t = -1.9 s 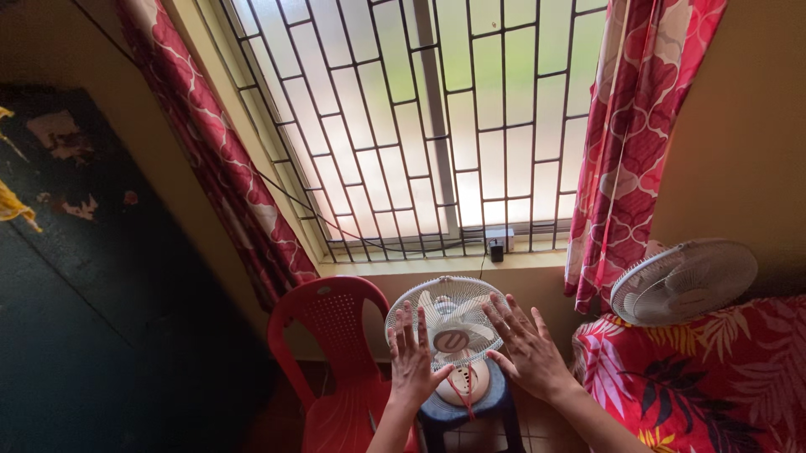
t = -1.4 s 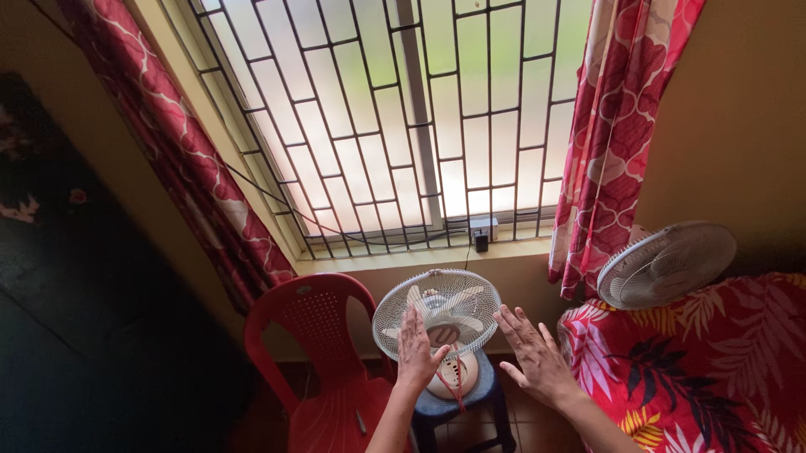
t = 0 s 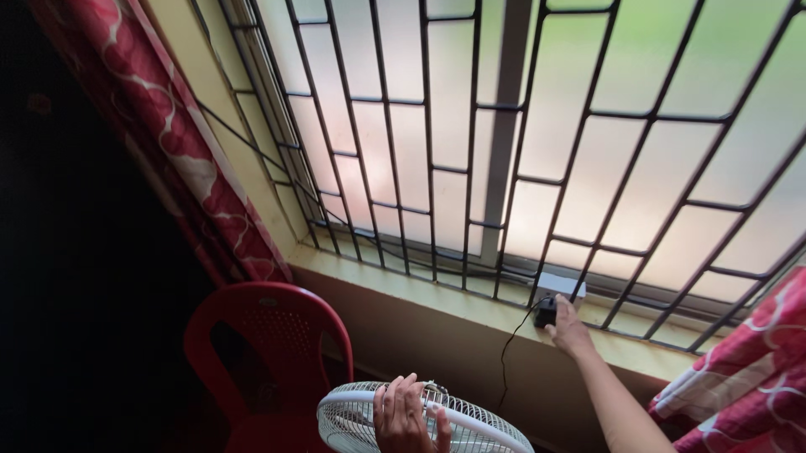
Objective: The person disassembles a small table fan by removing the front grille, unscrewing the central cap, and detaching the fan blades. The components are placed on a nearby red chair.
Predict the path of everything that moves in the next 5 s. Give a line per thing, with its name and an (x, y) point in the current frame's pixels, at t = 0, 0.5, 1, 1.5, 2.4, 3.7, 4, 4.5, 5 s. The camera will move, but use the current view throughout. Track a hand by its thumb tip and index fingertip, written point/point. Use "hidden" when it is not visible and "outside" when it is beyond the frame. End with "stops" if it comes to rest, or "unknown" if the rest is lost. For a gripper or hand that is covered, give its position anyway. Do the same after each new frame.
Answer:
black power adapter: (545, 313) (560, 294) (553, 296) (549, 296) hidden (512, 388) stops
left hand: (436, 407)/(418, 386) (434, 402)/(420, 381) (435, 385)/(420, 362) (438, 279)/(417, 271) (464, 211)/(412, 205) (466, 312)/(431, 256) (469, 309)/(426, 254) (473, 305)/(433, 249) (415, 310)/(384, 282)
right hand: (543, 323)/(558, 289) (558, 301)/(565, 281) (549, 304)/(557, 289) (548, 285)/(566, 282) (492, 357)/(495, 336) (458, 254)/(456, 257) (463, 251)/(459, 252) (466, 251)/(458, 246) (466, 240)/(458, 236)

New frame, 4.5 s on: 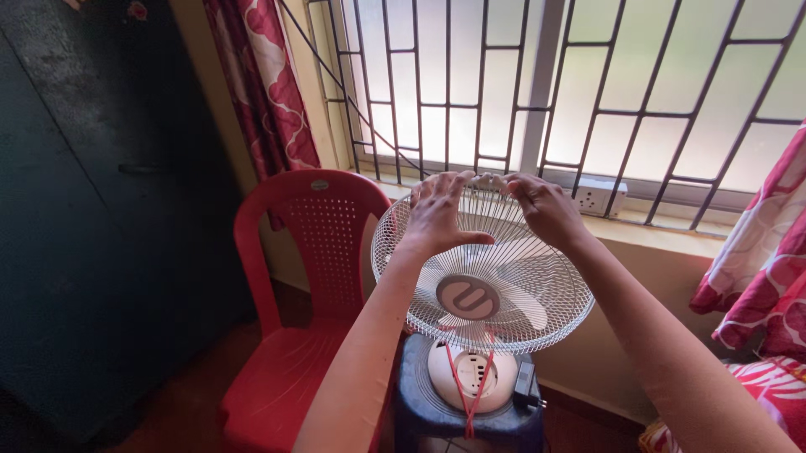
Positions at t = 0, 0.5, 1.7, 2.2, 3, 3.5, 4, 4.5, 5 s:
small clear-handled screwdriver: hidden hidden (454, 337) (516, 369) (457, 348) (507, 237) (499, 159) (568, 173) (597, 167)
left hand: (496, 251)/(470, 173) (422, 231)/(396, 187) (453, 387)/(450, 380) (453, 393)/(446, 389) (442, 407)/(433, 412) (464, 240)/(417, 184) (492, 250)/(467, 193) stops
right hand: (508, 182)/(502, 179) (515, 170)/(508, 170) (445, 363)/(445, 356) (505, 386)/(507, 394) (469, 369)/(474, 365) (537, 271)/(536, 280) (563, 212)/(559, 211) (566, 205)/(555, 203) (561, 198)/(555, 192)

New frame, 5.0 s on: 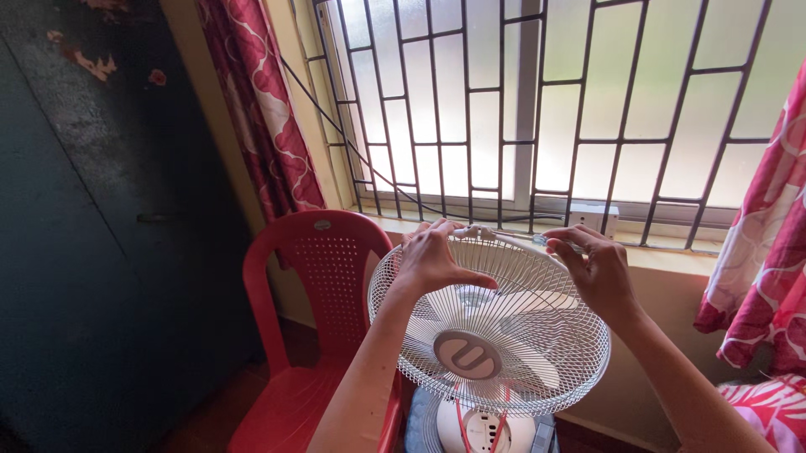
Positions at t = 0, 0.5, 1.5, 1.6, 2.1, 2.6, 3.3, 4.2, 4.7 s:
right hand: (552, 241)/(547, 235) (550, 250)/(546, 239) (562, 237)/(559, 251) (564, 237)/(559, 249) (560, 244)/(550, 250) (555, 250)/(550, 246) (573, 267)/(563, 251) (555, 248)/(551, 247) (561, 243)/(559, 244)

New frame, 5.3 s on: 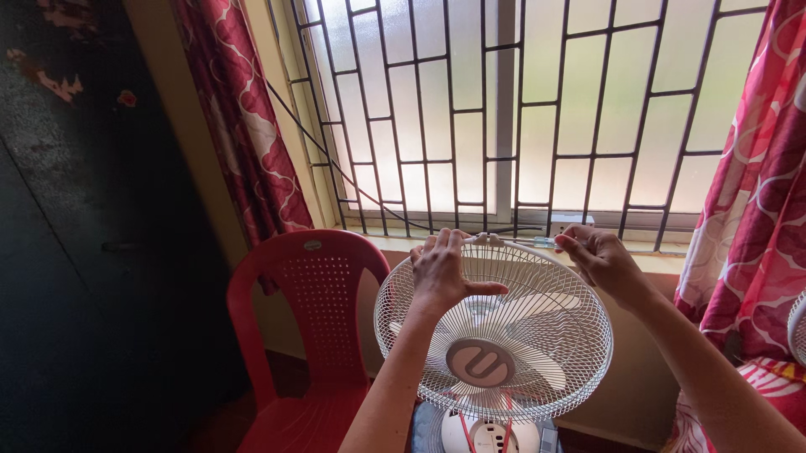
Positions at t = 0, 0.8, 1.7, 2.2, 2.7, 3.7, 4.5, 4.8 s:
right hand: (562, 242)/(557, 254) (574, 234)/(565, 251) (557, 253)/(552, 256) (560, 246)/(552, 238) (562, 242)/(556, 245) (571, 229)/(558, 251) (563, 238)/(552, 256) (558, 248)/(557, 246)

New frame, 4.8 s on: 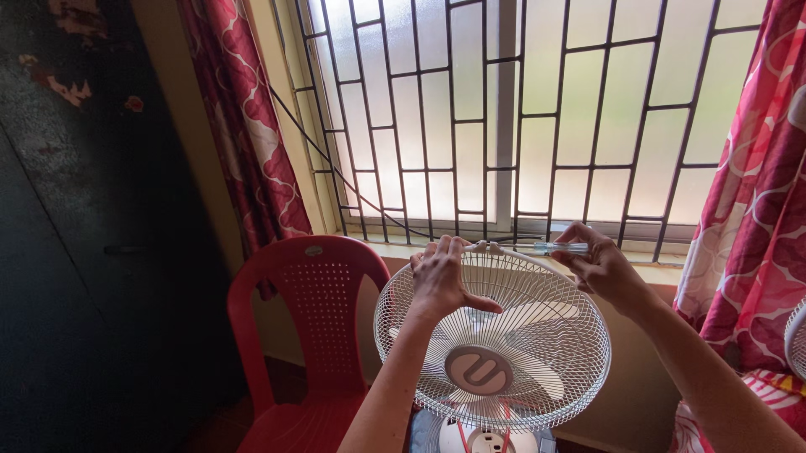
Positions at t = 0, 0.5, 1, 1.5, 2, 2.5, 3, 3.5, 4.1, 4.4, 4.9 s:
left hand: (499, 318)/(456, 244) (499, 318)/(455, 240) (492, 317)/(457, 247) (485, 311)/(463, 249) stops
right hand: (557, 255)/(556, 253) (558, 246)/(551, 249) (566, 237)/(558, 253) (562, 249)/(551, 244) (559, 251)/(547, 253) (558, 261)/(547, 250) (572, 252)/(558, 250) (565, 258)/(554, 255) (563, 257)/(551, 250) (565, 252)/(554, 257) (568, 263)/(560, 270)

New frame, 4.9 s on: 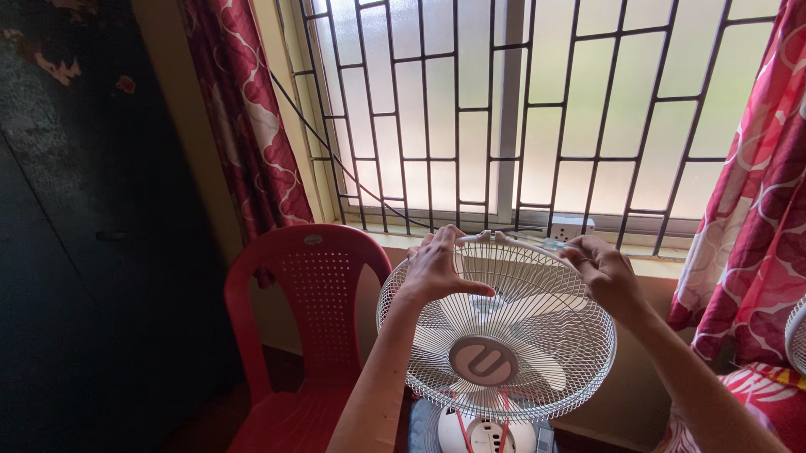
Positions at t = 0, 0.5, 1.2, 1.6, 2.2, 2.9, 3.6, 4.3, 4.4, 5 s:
small clear-handled screwdriver: (550, 244) (547, 301) (411, 357) outside outside stops
left hand: (491, 299)/(461, 240) (485, 307)/(433, 251) (393, 350)/(412, 359) outside/(426, 452) (425, 434)/(410, 430) (465, 303)/(442, 232) (468, 308)/(439, 234) stops
right hand: (574, 253)/(566, 261) (563, 319)/(550, 336) (513, 346)/(533, 317) (505, 291)/(533, 226) (509, 293)/(535, 227) (499, 278)/(526, 240) (492, 274)/(519, 242) stops

